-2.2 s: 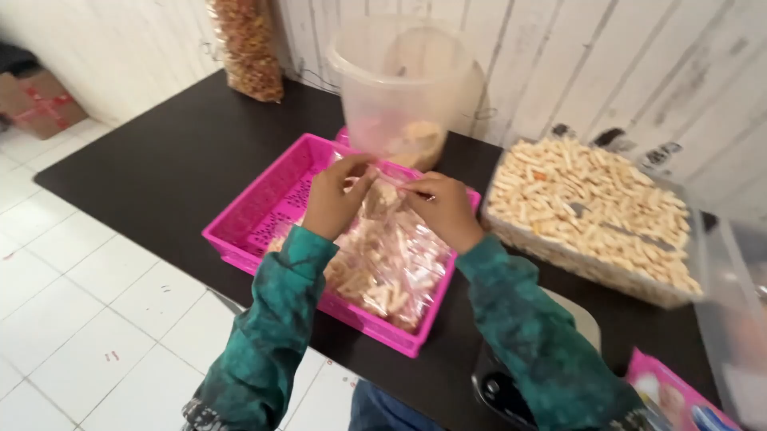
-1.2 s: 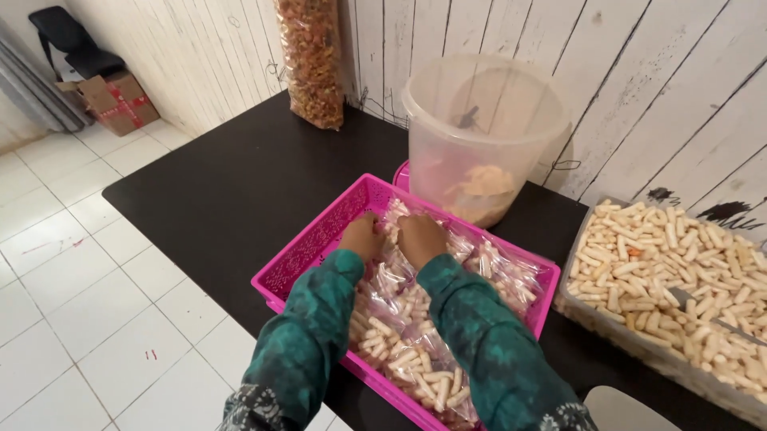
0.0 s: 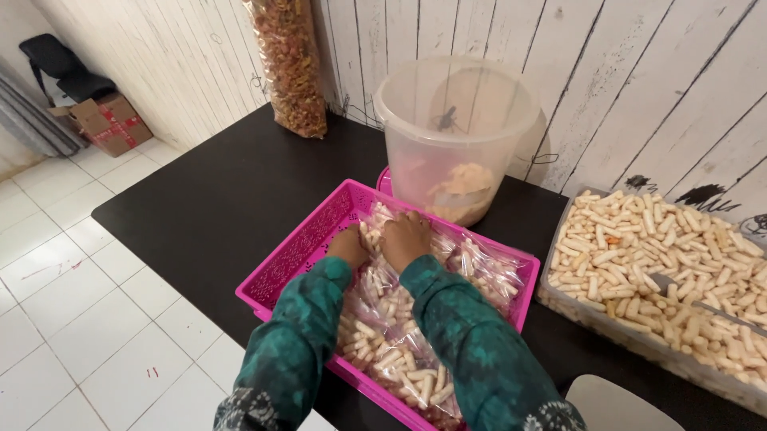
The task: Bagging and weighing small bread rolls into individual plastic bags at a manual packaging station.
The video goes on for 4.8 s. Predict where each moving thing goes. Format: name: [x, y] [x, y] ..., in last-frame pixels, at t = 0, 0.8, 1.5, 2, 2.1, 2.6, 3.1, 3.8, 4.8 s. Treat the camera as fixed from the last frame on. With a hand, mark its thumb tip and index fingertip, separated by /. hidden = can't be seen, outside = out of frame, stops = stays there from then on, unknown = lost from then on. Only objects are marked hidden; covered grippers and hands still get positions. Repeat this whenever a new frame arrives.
left hand: [368, 252]/[359, 236] [350, 231]/[347, 211] [446, 255]/[438, 245] outside outside outside outside outside outside
right hand: [381, 240]/[390, 235] [393, 223]/[393, 217] [515, 281]/[522, 283] outside outside outside outside outside outside

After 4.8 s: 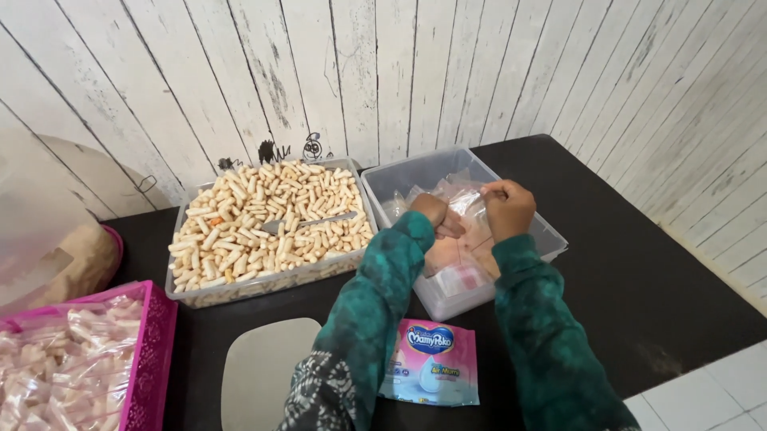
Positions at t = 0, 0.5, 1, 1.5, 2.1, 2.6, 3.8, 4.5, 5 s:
small clear zip bag with pink seal: [470, 201] [481, 186] [464, 188] [382, 224] [327, 235] [297, 229] [237, 217] stops
metal spoon: [310, 221] [310, 221] [310, 221] [310, 221] [310, 221] hidden [328, 223] [305, 205] [314, 204]
left hand: [446, 201]/[458, 221] [436, 207]/[426, 201] [436, 217]/[412, 186] [363, 234]/[364, 219] [325, 234]/[315, 222] [285, 235]/[276, 242] [255, 225]/[215, 193] stops
right hand: [485, 190]/[484, 186] [505, 182]/[506, 181] [490, 184]/[492, 182] [403, 227]/[403, 219] [335, 235]/[338, 233] [313, 225]/[317, 222] [347, 220]/[351, 217] [315, 188]/[314, 196] [331, 186]/[330, 192]

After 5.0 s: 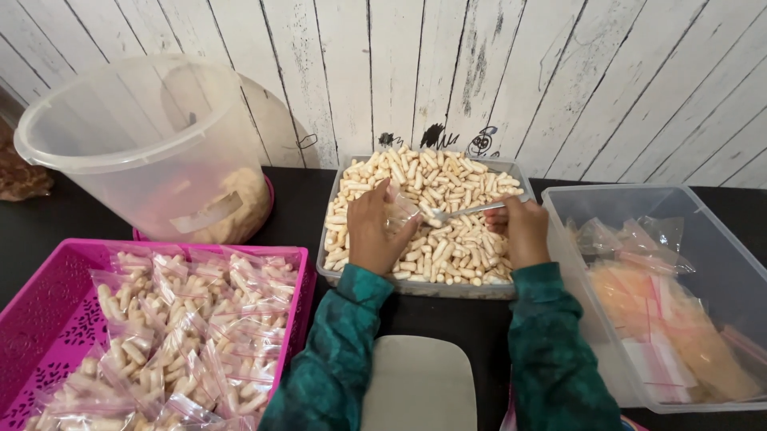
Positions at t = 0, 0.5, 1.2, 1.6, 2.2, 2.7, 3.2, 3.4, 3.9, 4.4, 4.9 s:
metal spoon: [472, 210] [478, 195] [454, 190] [492, 208] [488, 198] [455, 198] [440, 198] [463, 186] [475, 214] [479, 188] [444, 186]
left hand: [423, 222]/[390, 183] [428, 234]/[405, 190] [424, 234]/[393, 191] [419, 228]/[382, 191] [417, 225]/[389, 185] [423, 231]/[401, 188] [423, 234]/[399, 187] [422, 224]/[393, 186] [421, 227]/[383, 181] [422, 219]/[390, 185] [424, 221]/[386, 181]
right hand: [506, 197]/[499, 204] [520, 176]/[505, 186] [483, 181]/[471, 182] [520, 192]/[512, 200] [533, 185]/[521, 193] [494, 177]/[479, 187] [459, 188]/[449, 192] [507, 172]/[493, 178] [508, 198]/[498, 205] [539, 174]/[523, 182] [513, 172]/[495, 177]

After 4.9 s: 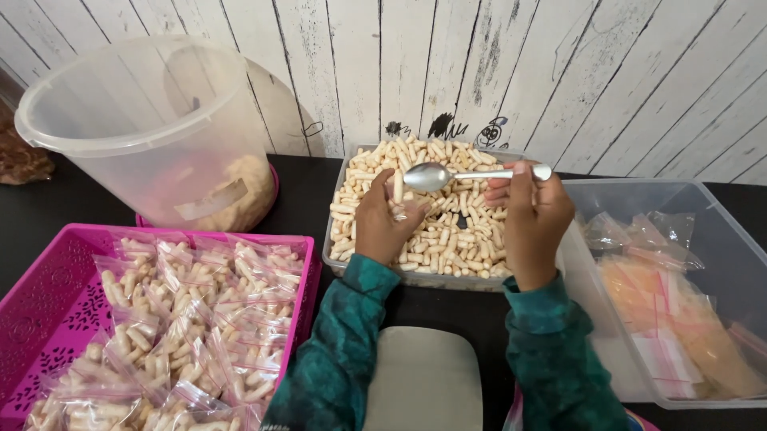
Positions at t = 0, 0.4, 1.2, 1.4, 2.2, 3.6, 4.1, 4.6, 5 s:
small clear zip bag with pink seal: [406, 207] [407, 211] [403, 207] [409, 216] [403, 210] [408, 213] [407, 207] [399, 205] [409, 234]
metal spoon: [475, 175] [446, 194] [479, 179] [455, 194] [496, 199] [464, 188] [501, 171] [474, 223] [498, 232]
left hand: [431, 213]/[392, 171] [431, 217]/[403, 183] [426, 212]/[400, 185] [428, 220]/[406, 187] [427, 212]/[406, 187] [429, 216]/[406, 182] [431, 214]/[397, 180] [412, 196]/[396, 178] [391, 193]/[394, 184]
right hand: [526, 164]/[507, 169] [479, 181]/[464, 188] [532, 162]/[509, 172] [490, 176]/[476, 186] [525, 184]/[517, 196] [509, 167]/[490, 178] [562, 158]/[536, 165] [505, 208]/[530, 197] [419, 230]/[426, 218]

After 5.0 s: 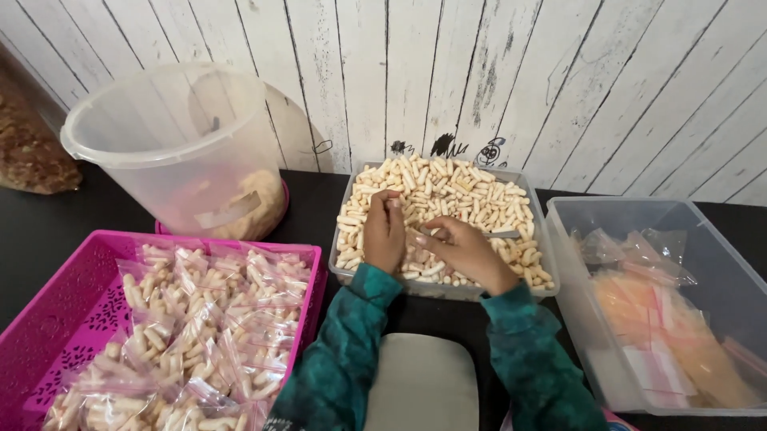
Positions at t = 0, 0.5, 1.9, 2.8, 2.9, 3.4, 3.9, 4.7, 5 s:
small clear zip bag with pink seal: [411, 243] [418, 225] [425, 224] [456, 231] [459, 247] [439, 309] [427, 357] [425, 346] [425, 346]
left hand: [395, 205]/[397, 196] [426, 222]/[418, 188] [444, 238]/[428, 209] [449, 226]/[444, 214] [449, 236]/[445, 224] [441, 306]/[422, 277] [408, 327]/[405, 318] [371, 309]/[370, 304] [372, 311]/[371, 304]
right hand: [420, 239]/[427, 229] [434, 235]/[431, 229] [433, 224]/[431, 223] [466, 224]/[475, 201] [472, 229]/[482, 202] [453, 285]/[451, 267] [432, 332]/[436, 312] [485, 313]/[480, 309] [484, 314]/[479, 310]

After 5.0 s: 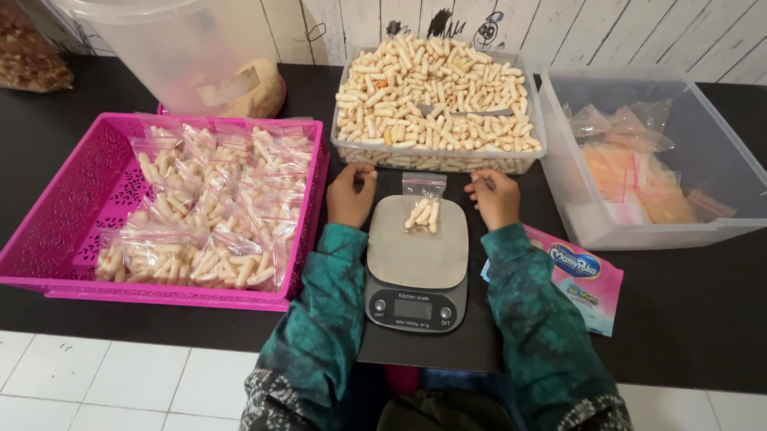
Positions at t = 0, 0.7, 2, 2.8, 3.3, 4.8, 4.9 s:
small clear zip bag with pink seal: [422, 205] [425, 206] [406, 155] [174, 150] [158, 176] hidden hidden
left hand: [374, 176]/[372, 171] [412, 190]/[410, 177] [394, 133]/[391, 125] [159, 145]/[162, 141] [134, 169]/[127, 172] [446, 120]/[448, 107] [484, 124]/[486, 112]
right hand: [475, 179]/[471, 177] [438, 192]/[441, 171] [433, 139]/[437, 136] [189, 140]/[186, 131] [156, 160]/[161, 162] [508, 123]/[507, 115] [557, 122]/[558, 114]

